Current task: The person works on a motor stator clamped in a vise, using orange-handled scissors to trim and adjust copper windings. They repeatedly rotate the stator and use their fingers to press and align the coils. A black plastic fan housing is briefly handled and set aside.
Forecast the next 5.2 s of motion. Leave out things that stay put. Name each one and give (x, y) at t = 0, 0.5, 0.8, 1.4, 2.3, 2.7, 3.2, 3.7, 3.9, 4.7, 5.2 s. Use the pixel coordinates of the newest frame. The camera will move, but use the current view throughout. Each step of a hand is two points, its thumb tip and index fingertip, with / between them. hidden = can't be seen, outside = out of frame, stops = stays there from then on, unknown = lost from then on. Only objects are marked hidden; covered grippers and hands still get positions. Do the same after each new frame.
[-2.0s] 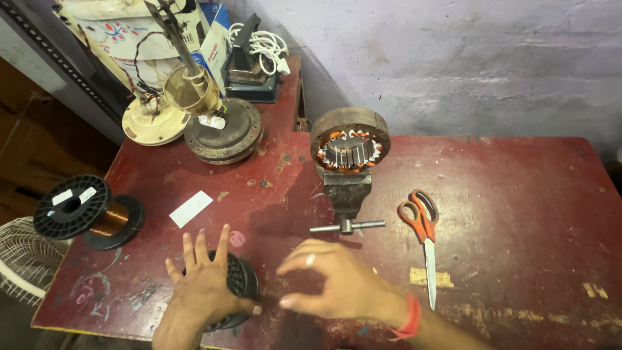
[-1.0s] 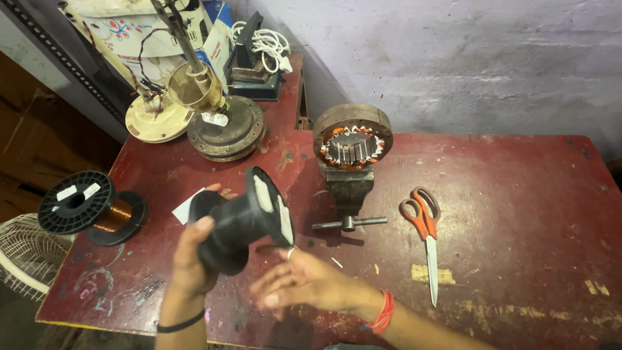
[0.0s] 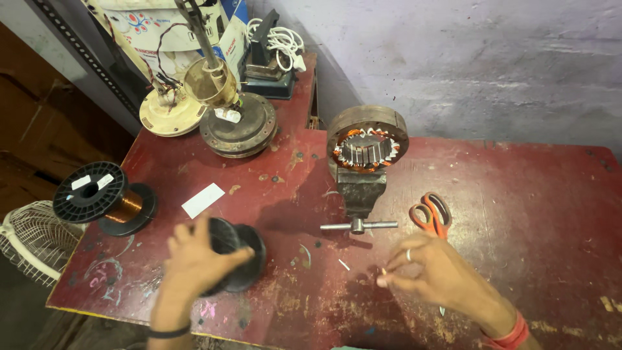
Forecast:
empty black plastic spool: (233, 255) (263, 240) (260, 229) (238, 254) stops
left hand: (250, 257)/(203, 212) (254, 222)/(236, 197) (249, 212)/(234, 191) (292, 219)/(257, 168) (352, 166)/(351, 135) (352, 169)/(351, 135) (353, 168)/(352, 139) (350, 166)/(347, 138) stops
right hand: (383, 279)/(387, 269) (315, 265)/(313, 224) (317, 278)/(316, 256) (350, 193)/(354, 190) (347, 185)/(347, 190) (391, 256)/(397, 264) (391, 210)/(381, 197) (362, 189)/(361, 183) (384, 187)/(386, 180) (391, 164)/(393, 128) (369, 198)/(362, 180)

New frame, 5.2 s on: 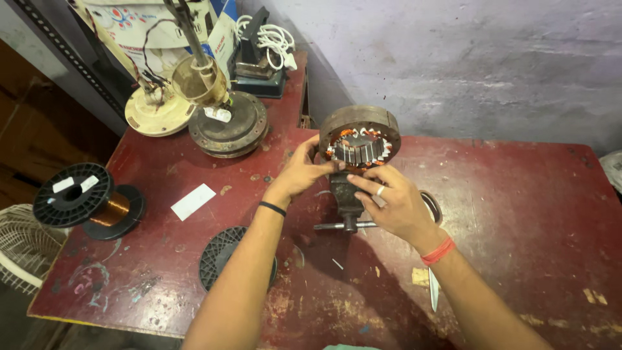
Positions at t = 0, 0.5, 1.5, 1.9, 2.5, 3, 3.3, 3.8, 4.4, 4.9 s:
left hand: (343, 167)/(338, 138) (345, 170)/(341, 139) (343, 169)/(336, 133) (345, 170)/(339, 134) (348, 169)/(337, 134) (348, 166)/(337, 134) (347, 166)/(337, 134) (346, 171)/(336, 133) (324, 100)/(340, 117) (335, 100)/(351, 119)
right hand: (362, 198)/(355, 180) (396, 193)/(396, 186) (364, 159)/(362, 155) (348, 151)/(349, 149) (374, 153)/(376, 151) (349, 151)/(350, 149) (346, 145)/(346, 140) (369, 170)/(365, 151) (346, 170)/(348, 171) (339, 166)/(343, 168)

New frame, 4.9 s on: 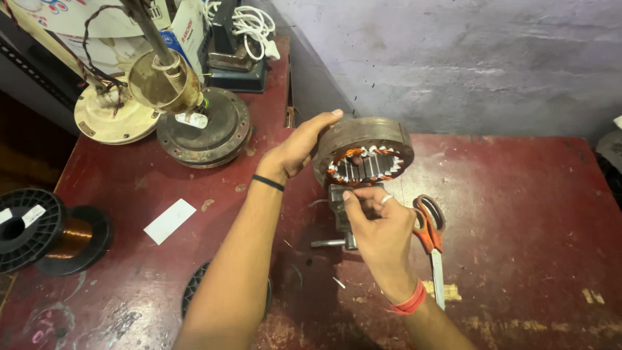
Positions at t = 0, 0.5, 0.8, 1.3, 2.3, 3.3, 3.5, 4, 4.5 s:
left hand: (338, 112)/(354, 131) (336, 118)/(351, 131) (342, 123)/(356, 141) (336, 122)/(352, 133) (312, 173)/(346, 151) (347, 201)/(351, 152) (349, 196)/(349, 139) (352, 193)/(345, 136) (342, 193)/(345, 138)
right hand: (348, 195)/(352, 196) (348, 202)/(356, 181) (352, 201)/(358, 182) (345, 194)/(349, 199) (345, 191)/(346, 192) (390, 191)/(417, 180) (371, 191)/(424, 142) (360, 182)/(372, 144) (365, 192)/(369, 149)

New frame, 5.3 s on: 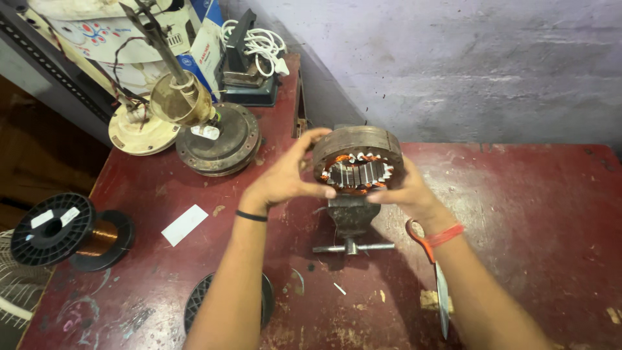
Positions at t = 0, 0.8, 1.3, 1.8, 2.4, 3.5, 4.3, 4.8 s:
left hand: (332, 196)/(329, 133) (347, 212)/(331, 226) (355, 211)/(341, 204) (346, 195)/(337, 207) (347, 192)/(334, 201) (341, 188)/(333, 202) (336, 201)/(326, 206) (345, 205)/(345, 194)
right hand: (371, 198)/(368, 154) (353, 159)/(336, 143) (346, 162)/(331, 146) (358, 142)/(350, 136) (360, 137)/(352, 136) (357, 141)/(350, 135) (359, 128)/(350, 128) (357, 137)/(348, 130)

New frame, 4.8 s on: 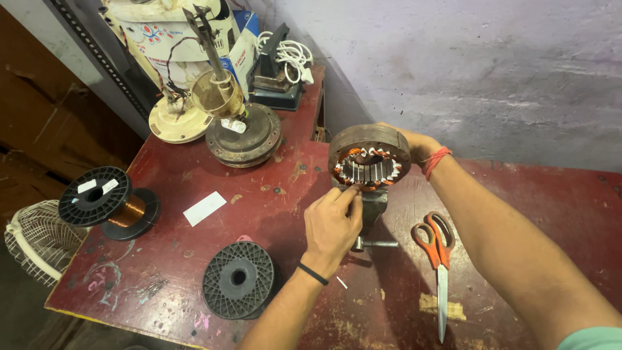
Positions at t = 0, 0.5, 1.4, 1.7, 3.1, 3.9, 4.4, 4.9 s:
left hand: (359, 194)/(360, 185) (361, 198)/(363, 183) (353, 191)/(337, 196) (354, 186)/(328, 145) (348, 191)/(347, 147) (355, 187)/(353, 151) (349, 183)/(351, 154) (346, 186)/(354, 155)
right hand: (376, 143)/(368, 135) (381, 153)/(371, 139) (375, 138)/(366, 138) (454, 154)/(400, 129) (364, 190)/(373, 158) (364, 190)/(371, 157) stops

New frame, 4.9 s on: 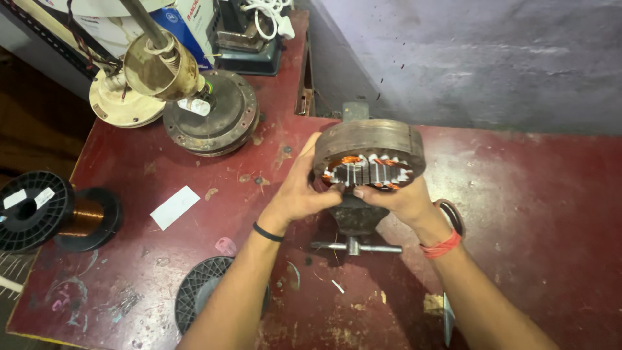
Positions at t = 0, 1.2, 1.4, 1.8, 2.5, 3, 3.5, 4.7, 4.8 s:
orange-handled scissors: (450, 218) (450, 218) (450, 218) (451, 271) (566, 292) (422, 263) (414, 254) (396, 266) (394, 268)
left hand: (339, 193)/(347, 151) (338, 196)/(342, 150) (339, 191)/(342, 155) (353, 204)/(340, 151) (347, 200)/(340, 148) (346, 194)/(339, 145) (348, 194)/(339, 145) (341, 188)/(334, 137) (341, 188)/(333, 137)
right hand: (357, 192)/(365, 152) (353, 192)/(355, 154) (378, 209)/(391, 148) (438, 305)/(465, 286) (490, 300)/(486, 291) (387, 253)/(390, 245) (380, 243)/(392, 236) (369, 246)/(374, 244) (367, 246)/(371, 244)

